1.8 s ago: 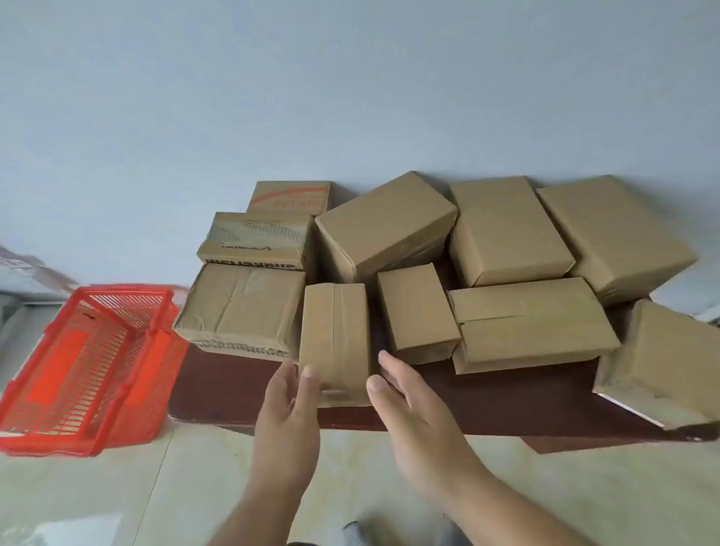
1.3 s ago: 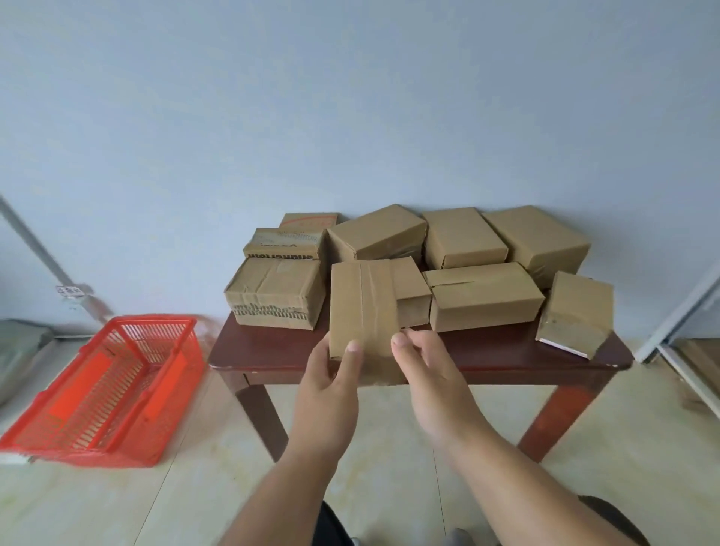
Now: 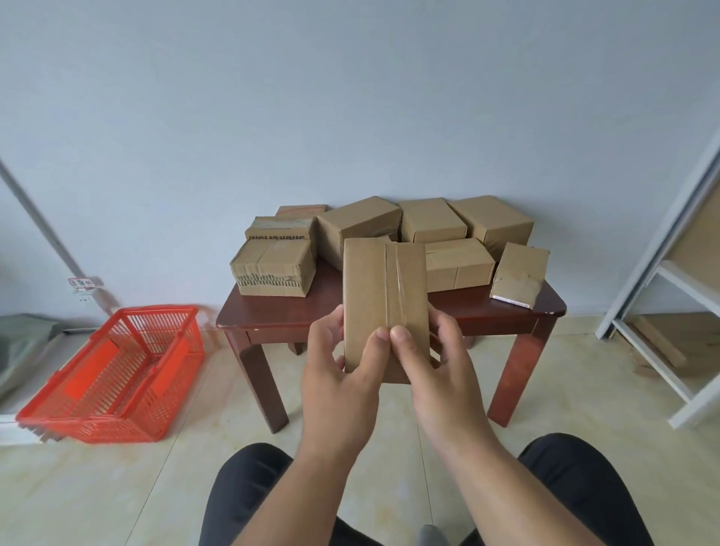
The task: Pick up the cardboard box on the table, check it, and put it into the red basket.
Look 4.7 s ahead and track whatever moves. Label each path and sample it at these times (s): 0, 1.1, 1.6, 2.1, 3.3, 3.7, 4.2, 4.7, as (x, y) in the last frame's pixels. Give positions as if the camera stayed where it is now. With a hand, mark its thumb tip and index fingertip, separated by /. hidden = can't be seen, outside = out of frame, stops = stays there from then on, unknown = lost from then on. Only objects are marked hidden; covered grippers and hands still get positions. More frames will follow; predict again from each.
small taped cardboard box with shipping label: (386, 306) (396, 333) (395, 346) (396, 349) (392, 343) (390, 330) (395, 324) (392, 338)
left hand: (380, 330)/(359, 310) (398, 333)/(372, 319) (389, 326)/(369, 291) (390, 333)/(373, 314) (389, 309)/(361, 295) (387, 346)/(366, 305) (393, 350)/(368, 315) (387, 333)/(359, 295)
right hand: (395, 331)/(407, 300) (415, 323)/(420, 301) (410, 319)/(412, 291) (402, 312)/(419, 300) (410, 325)/(421, 302) (406, 334)/(420, 296) (408, 332)/(427, 300) (405, 331)/(422, 308)

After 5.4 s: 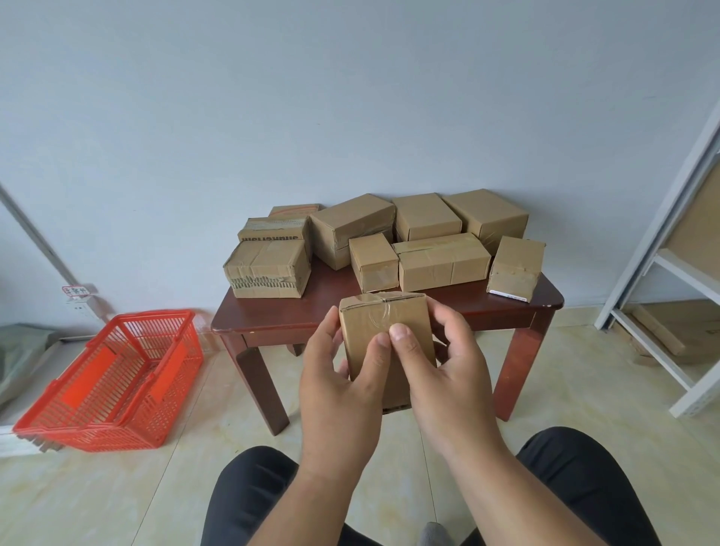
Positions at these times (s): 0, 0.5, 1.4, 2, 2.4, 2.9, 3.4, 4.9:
small taped cardboard box with shipping label: (387, 349) (384, 344) (373, 237) (374, 248) (375, 235) (378, 242) (388, 255) (386, 296)
left hand: (383, 335)/(351, 302) (378, 326)/(348, 299) (373, 238)/(343, 218) (371, 265)/(342, 241) (381, 261)/(340, 210) (381, 249)/(343, 219) (381, 278)/(347, 238) (388, 290)/(353, 260)
right hand: (400, 326)/(415, 296) (401, 328)/(413, 304) (382, 235)/(397, 215) (379, 264)/(400, 235) (387, 268)/(398, 215) (388, 283)/(408, 235) (401, 277)/(420, 241) (396, 272)/(411, 264)

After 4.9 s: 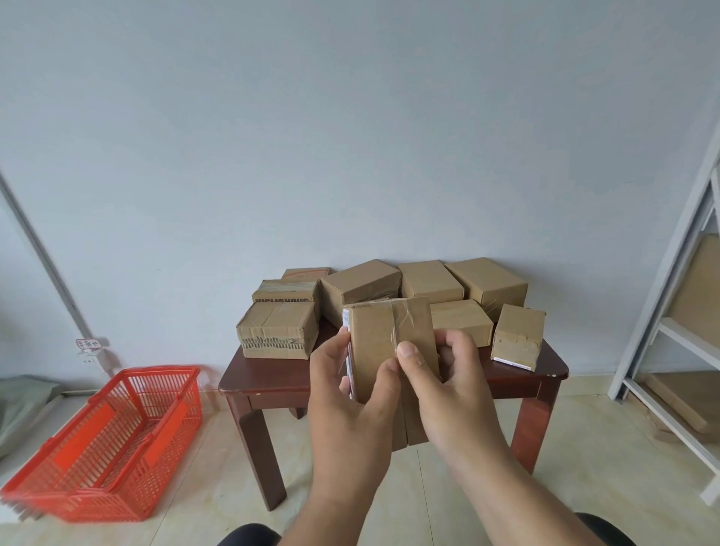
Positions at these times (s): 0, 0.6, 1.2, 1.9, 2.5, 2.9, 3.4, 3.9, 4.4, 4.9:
small taped cardboard box with shipping label: (391, 369) (395, 382) (397, 395) (395, 392) (391, 379) (386, 372) (386, 386) (384, 394) (389, 395) (391, 358)
left hand: (394, 364)/(363, 336) (395, 355)/(364, 321) (395, 356)/(367, 343) (398, 370)/(361, 341) (389, 389)/(366, 361) (383, 375)/(358, 347) (378, 382)/(357, 361) (381, 370)/(349, 345) (386, 375)/(360, 347) (389, 331)/(361, 314)
right hand: (401, 348)/(415, 338) (408, 345)/(412, 320) (409, 354)/(413, 337) (411, 366)/(418, 342) (403, 379)/(417, 346) (392, 386)/(413, 348) (395, 388)/(414, 356) (389, 381)/(408, 351) (398, 368)/(413, 337) (403, 331)/(420, 315)

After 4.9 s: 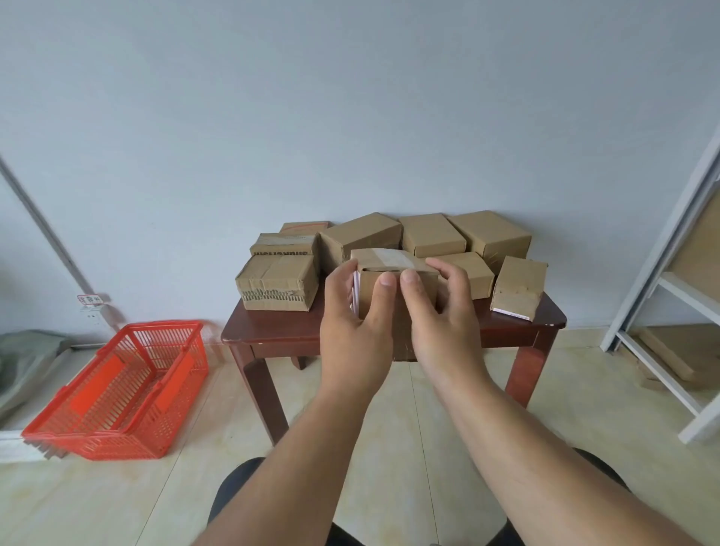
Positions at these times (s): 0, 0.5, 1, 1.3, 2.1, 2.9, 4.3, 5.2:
small taped cardboard box with shipping label: (393, 298) (387, 283) (387, 277) (390, 278) (388, 288) (390, 310) (388, 332) (388, 315)
left hand: (391, 269)/(362, 255) (396, 281)/(357, 261) (385, 303)/(360, 276) (388, 296)/(362, 273) (387, 299)/(359, 272) (388, 297)/(361, 268) (391, 300)/(373, 275) (389, 330)/(360, 294)
right hand: (405, 271)/(422, 256) (402, 268)/(421, 253) (401, 299)/(412, 269) (394, 287)/(405, 255) (402, 291)/(410, 265) (400, 279)/(416, 282) (403, 283)/(410, 279) (397, 311)/(406, 281)

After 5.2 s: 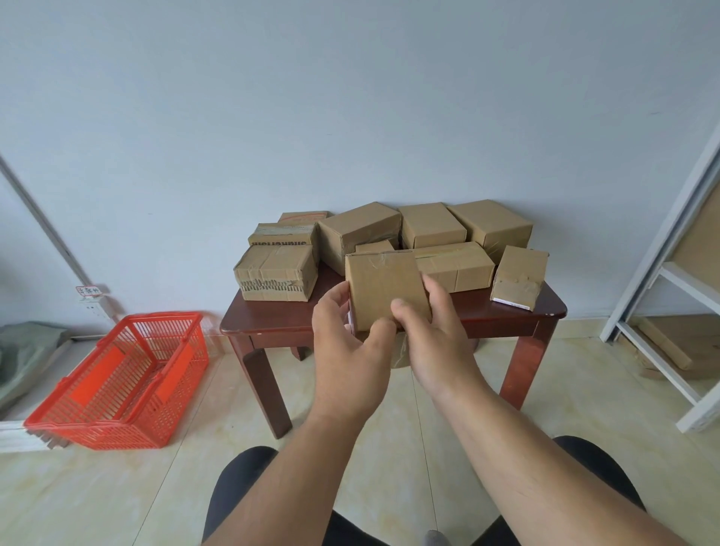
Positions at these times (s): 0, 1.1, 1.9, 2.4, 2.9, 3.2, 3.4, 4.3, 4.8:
small taped cardboard box with shipping label: (387, 304) (384, 324) (378, 327) (360, 289) (370, 282) (380, 288) (383, 291) (381, 301) (387, 318)
left hand: (387, 319)/(358, 282) (374, 299)/(347, 282) (385, 307)/(353, 291) (411, 322)/(389, 268) (379, 317)/(328, 274) (366, 339)/(336, 276) (368, 341)/(358, 288) (378, 330)/(343, 291) (385, 328)/(341, 302)
right hand: (396, 300)/(406, 270) (394, 293)/(416, 271) (395, 296)/(412, 298) (394, 294)/(388, 306) (406, 306)/(392, 289) (383, 349)/(392, 293) (380, 348)/(394, 292) (392, 319)/(401, 295) (395, 320)/(401, 298)

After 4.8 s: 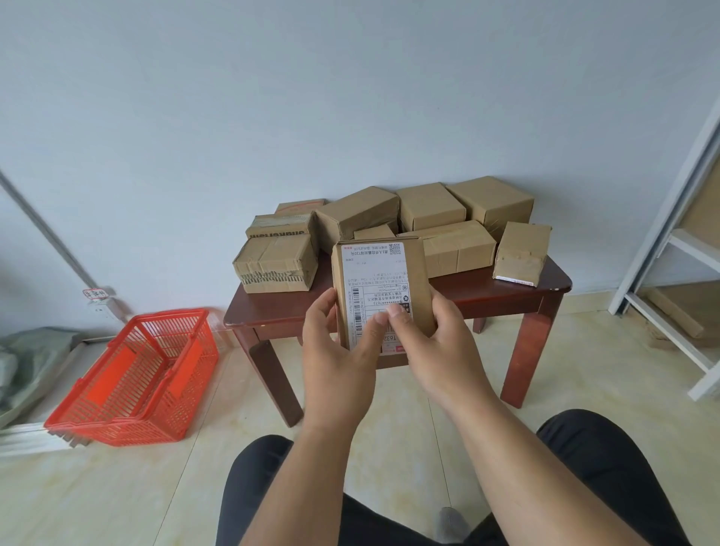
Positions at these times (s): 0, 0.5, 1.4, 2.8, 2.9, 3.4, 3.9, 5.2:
small taped cardboard box with shipping label: (384, 301) (384, 314) (386, 329) (383, 343) (384, 343) (389, 333) (390, 325) (393, 340)
left hand: (382, 311)/(336, 287) (381, 310)/(342, 286) (381, 300)/(346, 279) (376, 307)/(342, 295) (376, 304)/(343, 293) (382, 327)/(354, 305) (387, 324)/(342, 296) (386, 322)/(347, 301)
right hand: (391, 302)/(397, 280) (391, 303)/(409, 293) (393, 298)/(407, 286) (392, 304)/(408, 307) (396, 304)/(409, 308) (400, 328)/(416, 309) (398, 322)/(416, 298) (399, 306)/(426, 314)

